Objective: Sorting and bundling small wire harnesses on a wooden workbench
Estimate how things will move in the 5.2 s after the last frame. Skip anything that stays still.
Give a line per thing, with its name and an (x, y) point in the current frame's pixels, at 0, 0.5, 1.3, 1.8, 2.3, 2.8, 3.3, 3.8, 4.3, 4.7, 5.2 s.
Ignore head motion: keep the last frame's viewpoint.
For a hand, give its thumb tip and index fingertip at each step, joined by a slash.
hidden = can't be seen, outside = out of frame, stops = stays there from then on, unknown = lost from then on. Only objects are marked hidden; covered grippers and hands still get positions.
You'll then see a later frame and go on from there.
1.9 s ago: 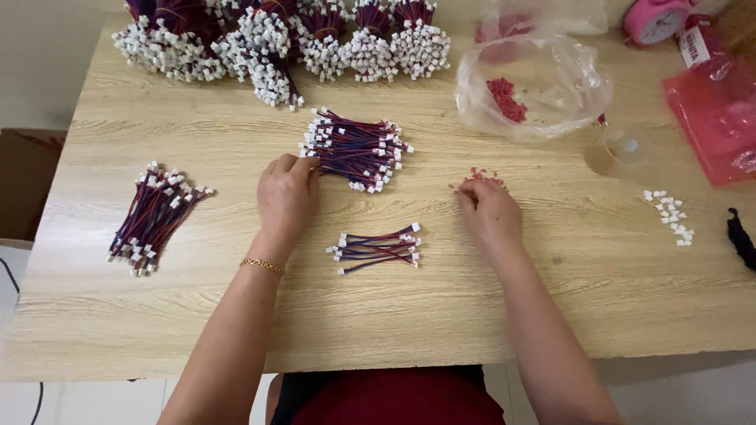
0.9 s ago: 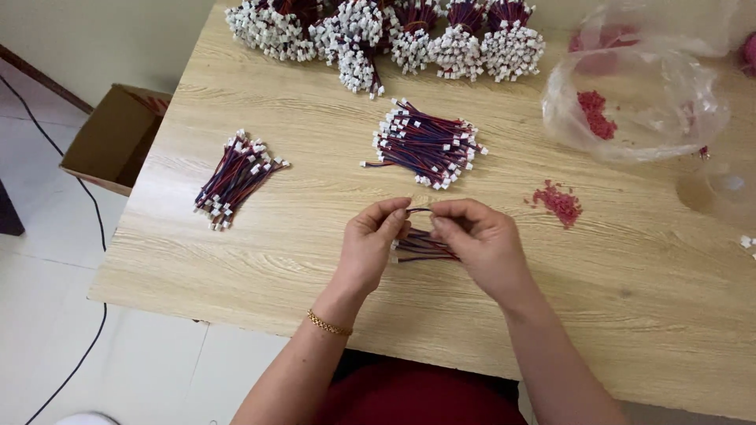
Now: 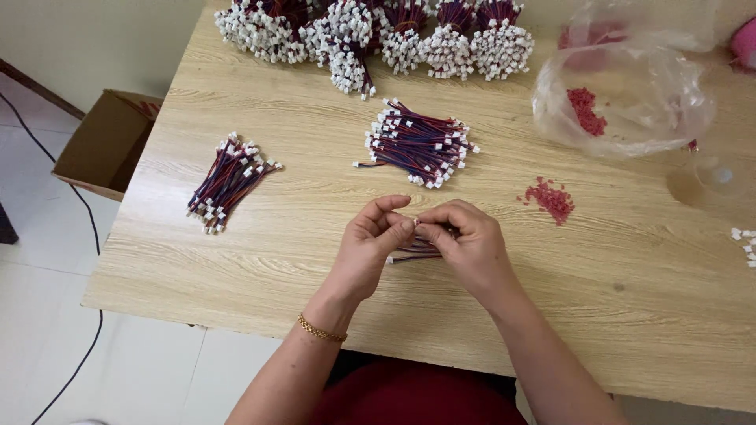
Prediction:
red and blue wire harness with white connectors: hidden hidden hidden hidden hidden hidden (415, 184) (430, 223) (428, 228) (427, 234) (433, 228)
left hand: (411, 223)/(405, 201) (404, 222)/(399, 199) (410, 227)/(413, 210) (365, 168)/(365, 155) (379, 144)/(378, 140) (380, 148)/(379, 144) (398, 194)/(396, 181) (416, 222)/(411, 201) (409, 227)/(404, 202) (412, 234)/(415, 209) (378, 194)/(380, 182)
right hand: (417, 227)/(420, 220) (409, 226)/(409, 218) (453, 215)/(450, 208) (518, 199)/(523, 201) (497, 199)/(501, 190) (466, 209)/(466, 197) (432, 204)/(432, 192) (415, 224)/(414, 216) (415, 235)/(415, 225) (422, 239)/(415, 229) (526, 213)/(532, 205)

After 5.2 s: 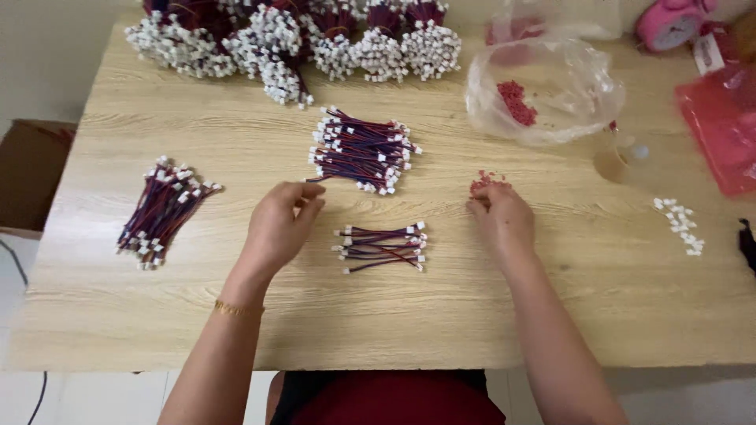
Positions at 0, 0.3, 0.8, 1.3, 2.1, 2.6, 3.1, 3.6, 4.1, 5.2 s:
red and blue wire harness with white connectors: hidden hidden hidden (347, 182) (385, 222) (388, 224) (388, 227) (366, 229) (381, 237) (381, 237)
left hand: (321, 203)/(322, 191) (304, 165)/(301, 150) (321, 162)/(316, 157) (324, 183)/(325, 181) (363, 216)/(355, 199) (365, 220)/(360, 204) (366, 225)/(360, 204) (328, 200)/(329, 191) (324, 172)/(314, 167) (308, 196)/(308, 195)
right hand: (471, 205)/(475, 196) (470, 197)/(477, 198) (451, 203)/(455, 195) (401, 216)/(398, 209) (369, 220)/(366, 214) (367, 229)/(369, 218) (382, 235)/(375, 225) (370, 233)/(361, 227) (481, 203)/(475, 190) (453, 217)/(458, 214)

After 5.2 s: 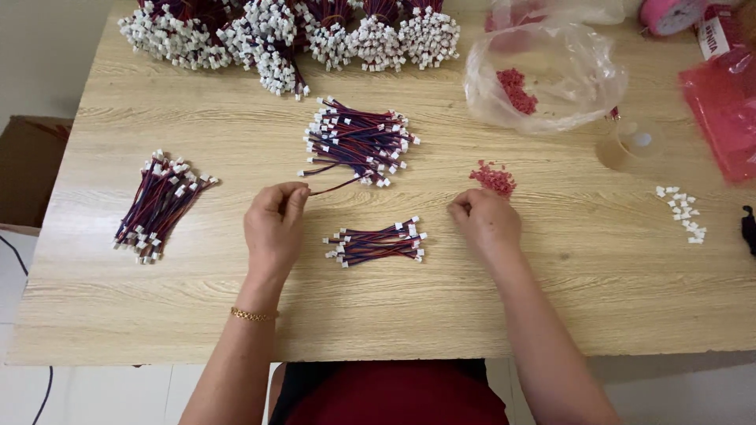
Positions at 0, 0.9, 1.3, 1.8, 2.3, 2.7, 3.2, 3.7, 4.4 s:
red and blue wire harness with white connectors: (335, 187) (344, 213) (356, 203) (387, 200) (378, 221) (379, 225) (373, 228) (377, 230) (379, 232)
left hand: (305, 190)/(305, 188) (297, 214)/(298, 203) (314, 216)/(315, 207) (342, 214)/(342, 203) (353, 221)/(348, 205) (353, 224)/(349, 206) (350, 229)/(344, 208) (356, 236)/(349, 208) (309, 183)/(308, 173)
right hand: (452, 209)/(457, 206) (403, 202)/(402, 194) (394, 206)/(405, 199) (372, 222)/(367, 212) (360, 221)/(359, 217) (359, 227)/(363, 221) (352, 230)/(351, 226) (362, 238)/(356, 227) (456, 198)/(466, 197)

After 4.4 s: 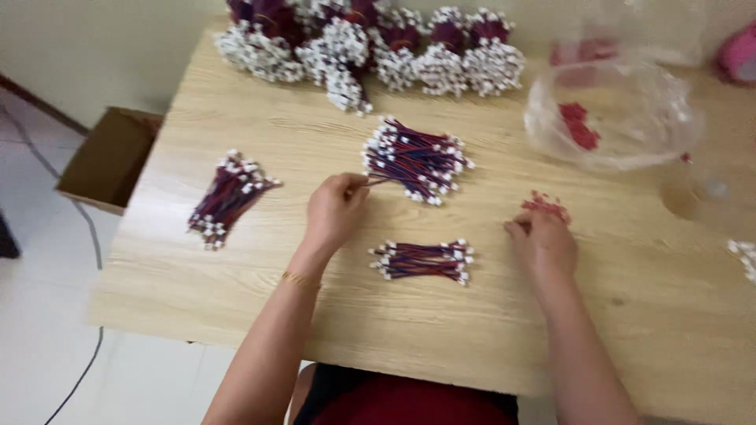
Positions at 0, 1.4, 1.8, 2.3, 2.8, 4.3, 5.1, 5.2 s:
red and blue wire harness with white connectors: hidden hidden (409, 126) (408, 234) (430, 220) (435, 238) (444, 248) (445, 248)
left hand: (365, 191)/(365, 182) (397, 132)/(395, 126) (366, 138)/(366, 128) (369, 238)/(366, 226) (390, 229)/(389, 217) (413, 234)/(406, 213) (429, 250)/(428, 229) (434, 251)/(433, 230)
right hand: (506, 223)/(516, 223) (508, 230)/(511, 228) (530, 224)/(531, 224) (527, 234)/(529, 229) (527, 225)/(526, 227) (415, 235)/(419, 227) (433, 251)/(429, 241) (430, 252)/(426, 242)

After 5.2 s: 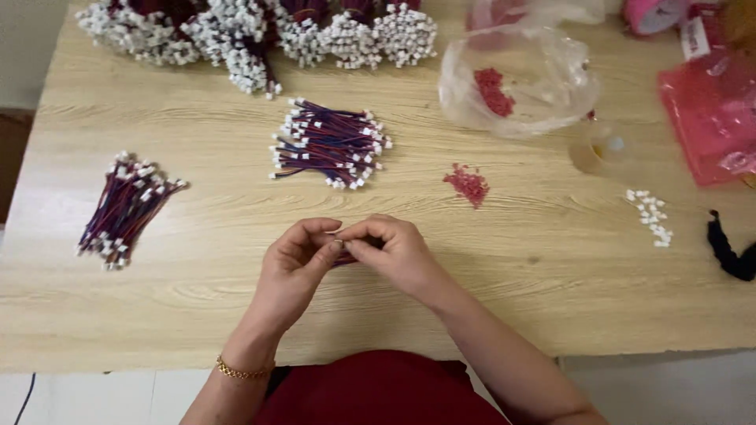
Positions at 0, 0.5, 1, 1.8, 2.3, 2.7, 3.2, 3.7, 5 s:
red and blue wire harness with white connectors: hidden hidden hidden hidden hidden hidden (326, 189) (351, 215) (350, 226)
left hand: (346, 247)/(343, 225) (313, 233)/(312, 222) (273, 149)/(270, 136) (269, 145)/(272, 144) (287, 154)/(284, 153) (308, 163)/(305, 156) (313, 192)/(308, 184) (328, 215)/(319, 196) (332, 226)/(325, 206)
right hand: (341, 249)/(336, 239) (462, 197)/(467, 192) (464, 193)/(469, 188) (456, 199)/(459, 194) (441, 209)/(443, 198) (426, 210)/(428, 199) (336, 207)/(329, 196) (326, 220)/(321, 209) (329, 232)/(325, 219)

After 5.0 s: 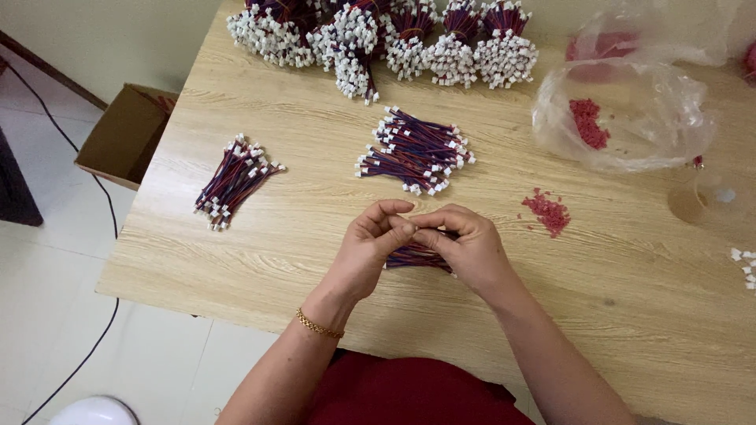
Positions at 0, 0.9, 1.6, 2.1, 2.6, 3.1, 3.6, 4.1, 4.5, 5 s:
red and blue wire harness with white connectors: hidden hidden hidden (391, 141) (425, 200) (430, 214) (437, 225) (434, 228) (429, 226) (423, 240)
left hand: (415, 227)/(411, 208) (369, 205)/(369, 198) (375, 153)/(371, 148) (363, 138)/(363, 132) (401, 201)/(404, 189) (413, 212)/(410, 194) (413, 214)/(411, 199) (415, 224)/(412, 208) (358, 183)/(358, 172) (358, 175)/(359, 168)
right hand: (413, 232)/(411, 219) (518, 217)/(529, 212) (523, 204)/(526, 206) (501, 211)/(504, 203) (426, 209)/(427, 199) (414, 218)/(412, 210) (421, 219)/(421, 212) (420, 227)/(415, 216) (408, 222)/(401, 217) (542, 240)/(542, 227)

